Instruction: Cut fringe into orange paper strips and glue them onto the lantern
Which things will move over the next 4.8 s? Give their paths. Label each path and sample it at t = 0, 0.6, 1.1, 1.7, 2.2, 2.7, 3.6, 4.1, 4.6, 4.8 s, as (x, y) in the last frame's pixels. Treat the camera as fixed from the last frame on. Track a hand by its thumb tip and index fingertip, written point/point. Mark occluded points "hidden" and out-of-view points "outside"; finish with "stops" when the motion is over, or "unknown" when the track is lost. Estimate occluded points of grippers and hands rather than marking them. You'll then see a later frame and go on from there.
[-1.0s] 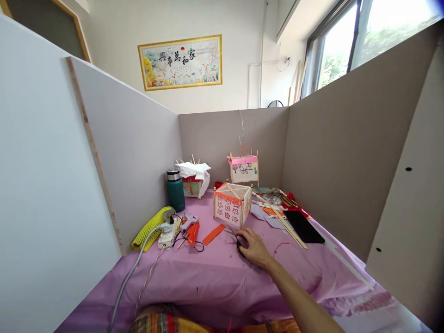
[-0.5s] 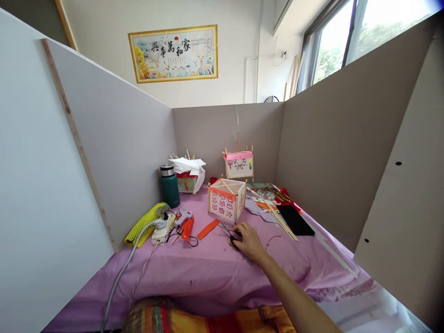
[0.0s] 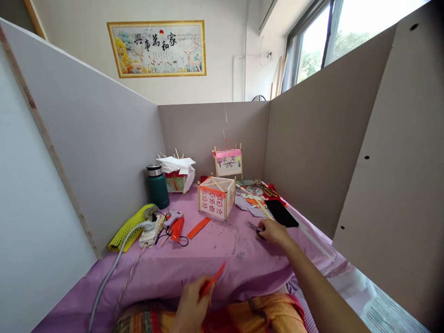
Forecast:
orange paper strip: (212, 280) (208, 223) (214, 229) (198, 207) (201, 201) (198, 194) (186, 189) (192, 198) (203, 205) (203, 201)
left hand: (213, 285)/(218, 290) (203, 233)/(206, 232) (206, 237)/(209, 233) (199, 205)/(202, 202) (203, 203)/(200, 201) (198, 200)/(197, 198) (192, 192)/(192, 191) (195, 199)/(196, 196) (206, 204)/(207, 202) (207, 202)/(210, 202)
right hand: (261, 233)/(259, 230) (260, 234)/(255, 232) (262, 234)/(259, 232) (226, 222)/(227, 225) (227, 203)/(226, 202) (228, 201)/(226, 201) (219, 208)/(225, 209) (230, 197)/(229, 197) stops

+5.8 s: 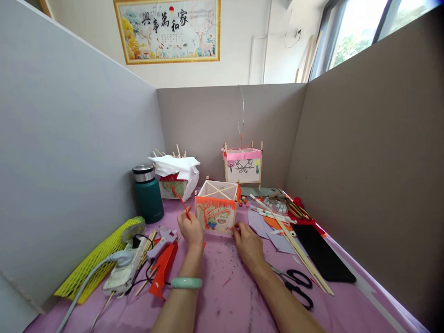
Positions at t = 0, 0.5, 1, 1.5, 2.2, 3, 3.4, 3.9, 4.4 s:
orange paper strip: (199, 204) (212, 206) (216, 205) (187, 206) (191, 207) (199, 214) (241, 192) (206, 200) (174, 237)
right hand: (236, 227)/(235, 229) (221, 219)/(214, 207) (221, 212)/(216, 201) (245, 200)/(240, 189) (247, 198)/(236, 187) (267, 217)/(255, 209) (289, 275)/(277, 267) (287, 280)/(275, 272) (286, 281)/(275, 273)

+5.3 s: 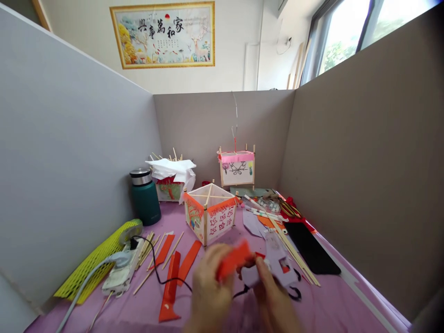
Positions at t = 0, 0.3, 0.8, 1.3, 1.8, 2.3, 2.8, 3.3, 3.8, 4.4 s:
paper lantern with orange fringe: (210, 214) (212, 210) (214, 223) stops
orange paper strip: (233, 260) (207, 209) (175, 219) (212, 208) (209, 211) (207, 214) (208, 214) (209, 214) (208, 213) (217, 233)
lavender hot glue gun: (274, 264) (276, 262) (265, 273) (255, 242) (239, 229) (233, 226) (231, 223) (232, 223) (235, 223) (250, 257)
left hand: (231, 259)/(234, 250) (205, 218)/(201, 217) (183, 226)/(180, 225) (206, 217)/(210, 217) (207, 220)/(209, 217) (207, 221)/(210, 218) (206, 221)/(209, 219) (206, 221)/(209, 219) (206, 221)/(208, 220) (198, 233)/(211, 222)
right hand: (257, 260)/(246, 257) (256, 257)/(248, 260) (243, 278)/(235, 265) (243, 237)/(236, 244) (230, 224)/(224, 237) (225, 222)/(221, 239) (221, 220)/(222, 238) (222, 219)/(224, 238) (224, 220)/(227, 238) (237, 262)/(233, 268)

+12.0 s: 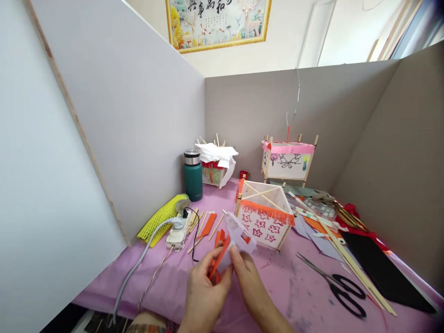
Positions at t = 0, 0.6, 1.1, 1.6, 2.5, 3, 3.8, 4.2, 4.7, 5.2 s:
orange paper strip: (220, 257) (208, 210) (210, 208) (211, 206) (221, 191) (225, 193) (232, 197) (232, 198) (232, 199) (232, 205)
lavender hot glue gun: (237, 239) (199, 205) (199, 205) (199, 204) (202, 209) stops
left hand: (229, 263)/(227, 248) (198, 216)/(194, 215) unknown
right hand: (233, 246)/(220, 247) (236, 275)/(234, 280) (236, 277)/(235, 283) (240, 272)/(238, 287) (300, 234)/(299, 229) (285, 221)/(291, 209) (292, 217)/(296, 207) (288, 213)/(295, 203) (283, 213)/(285, 205) (281, 213)/(280, 203)

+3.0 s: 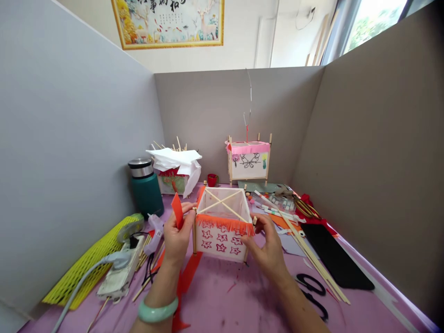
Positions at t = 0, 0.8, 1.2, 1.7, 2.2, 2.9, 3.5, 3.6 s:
orange paper strip: (178, 211) (187, 215) (186, 217) (186, 217) (186, 225) (189, 222) stops
left hand: (192, 212)/(194, 207) (200, 217)/(200, 208) stops
right hand: (245, 234)/(251, 217) (253, 227)/(257, 214) (248, 224)/(255, 211) (243, 225)/(244, 216) (240, 226)/(238, 215) (205, 222)/(201, 211) (207, 226)/(204, 214) (209, 228)/(206, 213)

